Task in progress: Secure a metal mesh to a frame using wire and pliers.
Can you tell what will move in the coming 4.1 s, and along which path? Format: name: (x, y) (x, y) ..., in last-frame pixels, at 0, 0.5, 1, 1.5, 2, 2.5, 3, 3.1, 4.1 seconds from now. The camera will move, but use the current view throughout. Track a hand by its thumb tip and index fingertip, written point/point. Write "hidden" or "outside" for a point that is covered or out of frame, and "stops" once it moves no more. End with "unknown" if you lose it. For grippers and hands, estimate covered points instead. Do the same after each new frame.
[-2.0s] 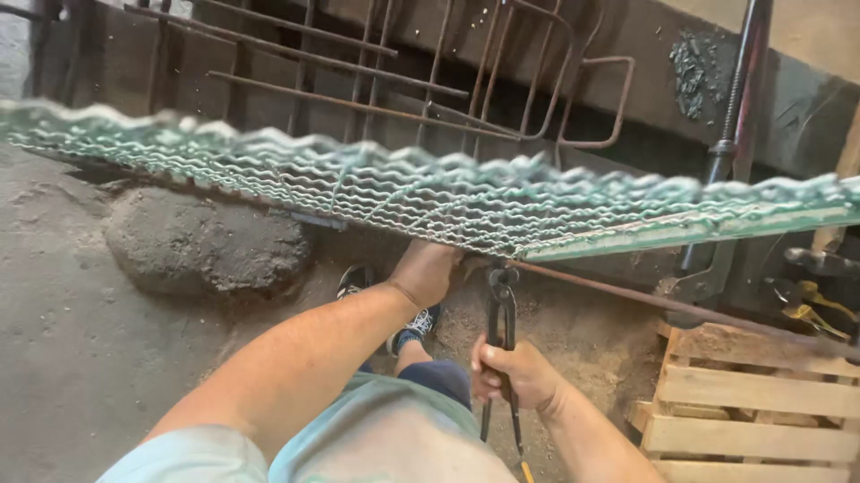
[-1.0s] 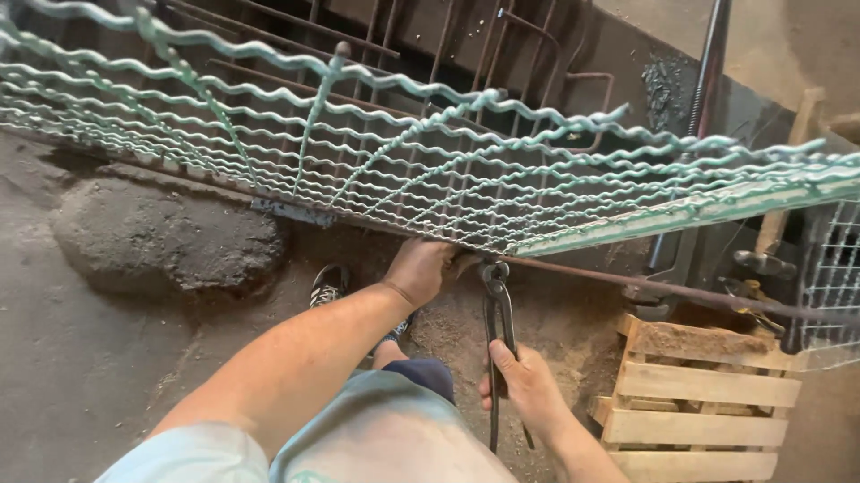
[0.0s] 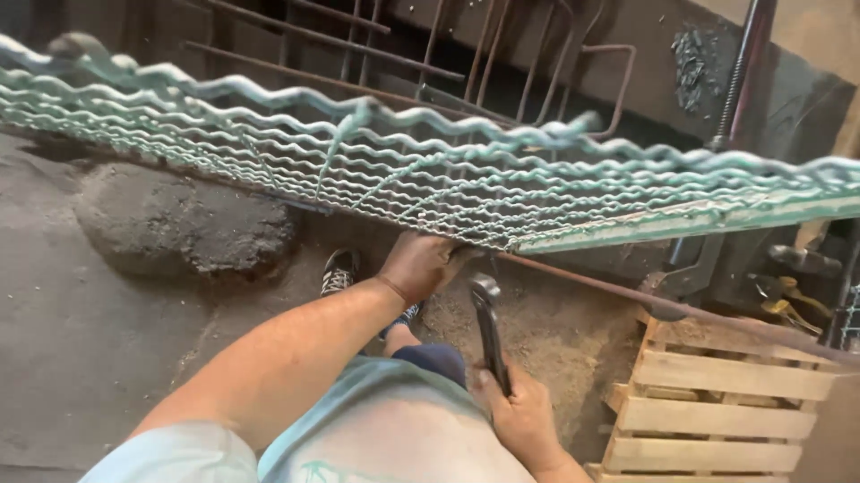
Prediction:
black long-handled pincers: (489, 335) (491, 339) (499, 357) (515, 313) (516, 309) (524, 320) (500, 330) (499, 331) (488, 324)
green wire mesh panel with square tube edge: (403, 172) (396, 172) (405, 180) (406, 169) (399, 165) (392, 164) (392, 166) (394, 165) (392, 192)
left hand: (479, 251)/(470, 247) (475, 253)/(472, 238) (475, 251)/(473, 241) (461, 253)/(469, 258) (439, 257)/(457, 255) (457, 252)/(465, 248) (473, 248)/(468, 226) (471, 249)/(470, 230) (457, 253)/(461, 245)
right hand: (486, 376)/(481, 367) (488, 369)/(483, 356) (485, 388)/(470, 383) (510, 342)/(511, 367) (515, 337)/(522, 348) (518, 353)/(516, 361) (495, 358)/(496, 368) (491, 364)/(493, 376) (470, 354)/(476, 331)

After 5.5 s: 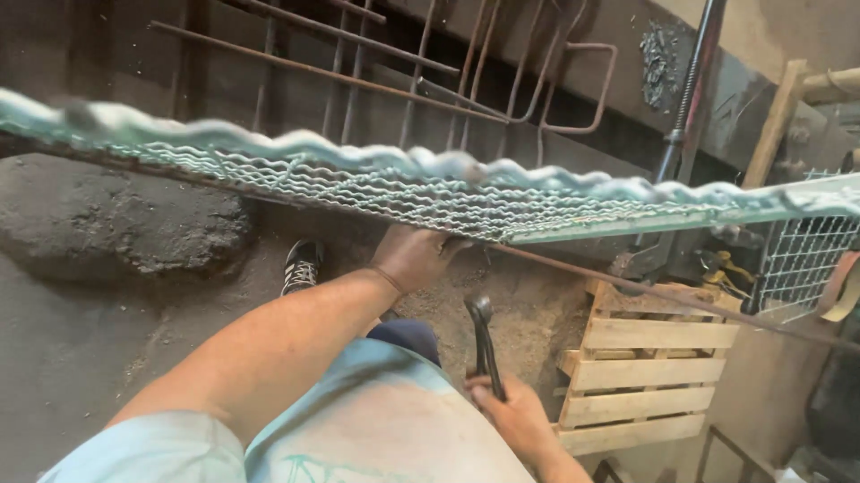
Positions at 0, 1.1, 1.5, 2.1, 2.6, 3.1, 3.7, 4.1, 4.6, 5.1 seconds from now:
black long-handled pincers: (484, 343) (487, 310) (485, 310) (484, 310) (485, 310) (483, 311) (484, 310) (480, 305) (473, 298) (474, 289)
green wire mesh panel with square tube edge: (396, 190) (387, 174) (387, 169) (382, 168) (384, 174) (387, 180) (385, 184) (386, 190) (399, 200) (391, 182)
left hand: (468, 241)/(463, 229) (461, 244)/(454, 239) (461, 244)/(457, 243) (467, 236)/(461, 228) (461, 244)/(454, 242) (458, 241)/(459, 233) (464, 238)/(458, 234) (463, 241)/(460, 236) (442, 248)/(440, 245) (449, 235)/(447, 227)
right hand: (476, 388)/(465, 388) (470, 353)/(466, 363) (468, 353)/(463, 358) (468, 350)/(459, 359) (469, 354)/(463, 361) (468, 352)/(457, 361) (469, 353)/(460, 357) (462, 335)/(467, 336) (447, 319)/(454, 342) (456, 315)/(464, 339)

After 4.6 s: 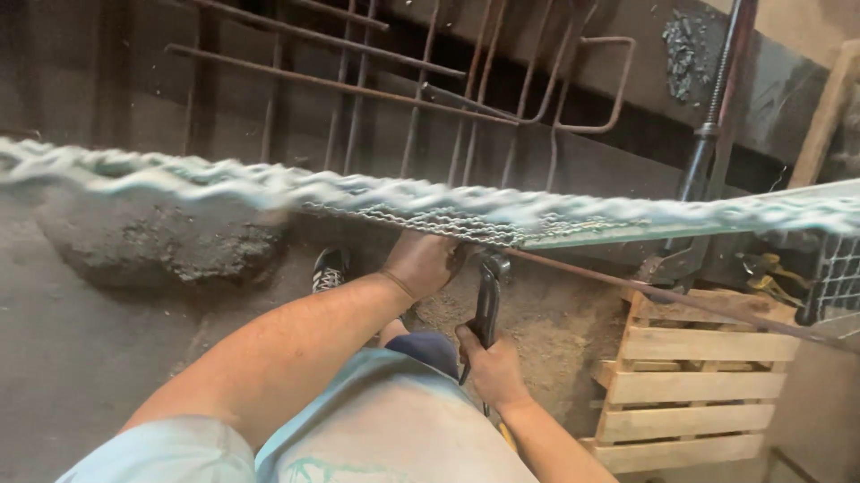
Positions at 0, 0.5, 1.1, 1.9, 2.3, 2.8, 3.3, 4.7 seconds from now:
black long-handled pincers: (486, 306) (488, 298) (487, 307) (486, 320) (491, 320) (491, 321) (482, 332) hidden
green wire mesh panel with square tube edge: (410, 208) (399, 191) (721, 345) (693, 392) (646, 339) (763, 390) (695, 360) (588, 296)
left hand: (456, 255)/(454, 253) (461, 242)/(459, 234) (790, 481)/outside outside outside outside outside (826, 404)/(771, 364)
right hand: (460, 328)/(467, 352) (469, 324)/(478, 348) (475, 327)/(472, 336) (475, 329)/(476, 339) (484, 340)/(493, 327) (481, 332)/(481, 342) (471, 322)/(474, 346) (456, 320)/(457, 331)

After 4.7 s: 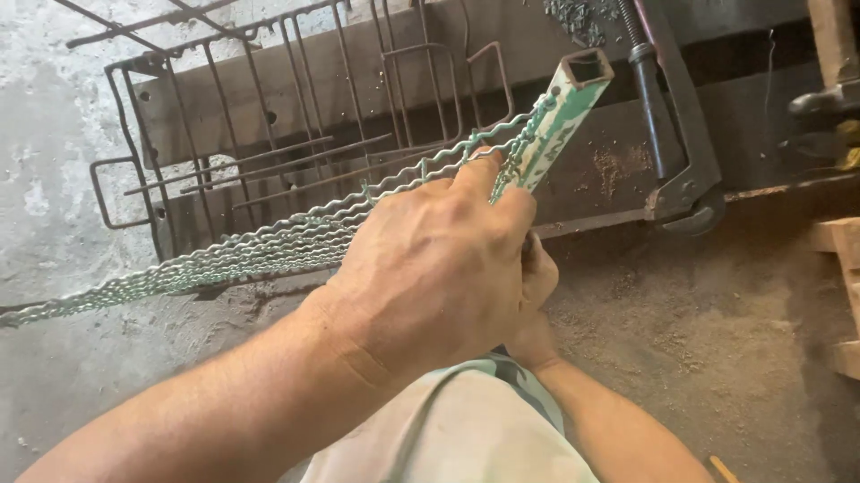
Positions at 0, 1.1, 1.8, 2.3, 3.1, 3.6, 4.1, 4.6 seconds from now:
black long-handled pincers: hidden (520, 373) (525, 358) (512, 330) (515, 341) (537, 344) (552, 369) (545, 370)
green wire mesh panel with square tube edge: (302, 235) (282, 234) (272, 238) (279, 248) (265, 255) (254, 241) (245, 245) (209, 264)
left hand: (533, 246)/(503, 234) (506, 232)/(470, 248) (516, 231)/(479, 253) (507, 242)/(471, 257) (504, 249)/(464, 270) (492, 235)/(451, 255) (493, 239)/(452, 245) (497, 187)/(427, 210)
right hand: (502, 320)/(508, 330) (486, 343)/(498, 363) (504, 322)/(508, 355) (502, 370)/(512, 311) (506, 377)/(492, 320) (549, 380)/(527, 369) (566, 407)/(549, 398) (561, 409)/(537, 393)

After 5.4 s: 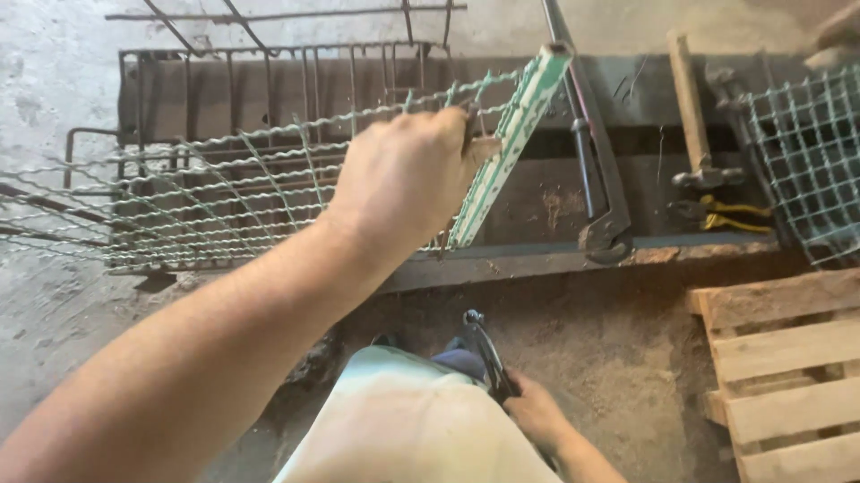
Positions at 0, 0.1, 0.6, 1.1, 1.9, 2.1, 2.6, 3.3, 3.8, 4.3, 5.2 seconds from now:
black long-handled pincers: (490, 360) (492, 360) (491, 357) (492, 359) (494, 363) (492, 365) (494, 365) (537, 264) (513, 200) (510, 191) (510, 191)
green wire mesh panel with square tube edge: (275, 190) (270, 192) (279, 193) (284, 190) (290, 184) (291, 185) (292, 184) (335, 184) stops
left hand: (497, 145)/(454, 163) (496, 148)/(454, 164) (493, 183)/(450, 183) (473, 169)/(441, 188) (484, 179)/(451, 187) (489, 176)/(459, 189) (488, 191)/(458, 178) (330, 388)/(328, 379) unknown
right hand: (506, 407)/(485, 375) (488, 395)/(479, 378) (497, 399)/(487, 366) (497, 407)/(485, 370) (503, 412)/(485, 373) (505, 411)/(487, 372) (507, 416)/(487, 373) (532, 285)/(539, 244) (501, 208)/(511, 176) (646, 271)/(641, 265) outside/(837, 244)

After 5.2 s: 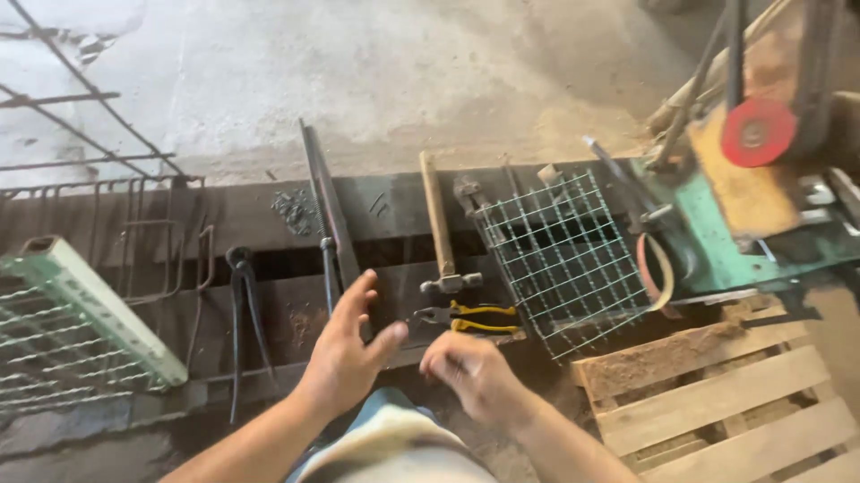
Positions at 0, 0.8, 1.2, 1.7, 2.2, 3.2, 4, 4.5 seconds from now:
thin piece of tie wire: hidden (383, 255) (324, 469) outside outside outside outside outside
left hand: (403, 329)/(373, 275) (385, 289)/(417, 311) outside outside outside outside outside outside
right hand: (429, 361)/(427, 376) (481, 445)/(463, 426) (533, 460)/(522, 418) outside outside outside outside outside

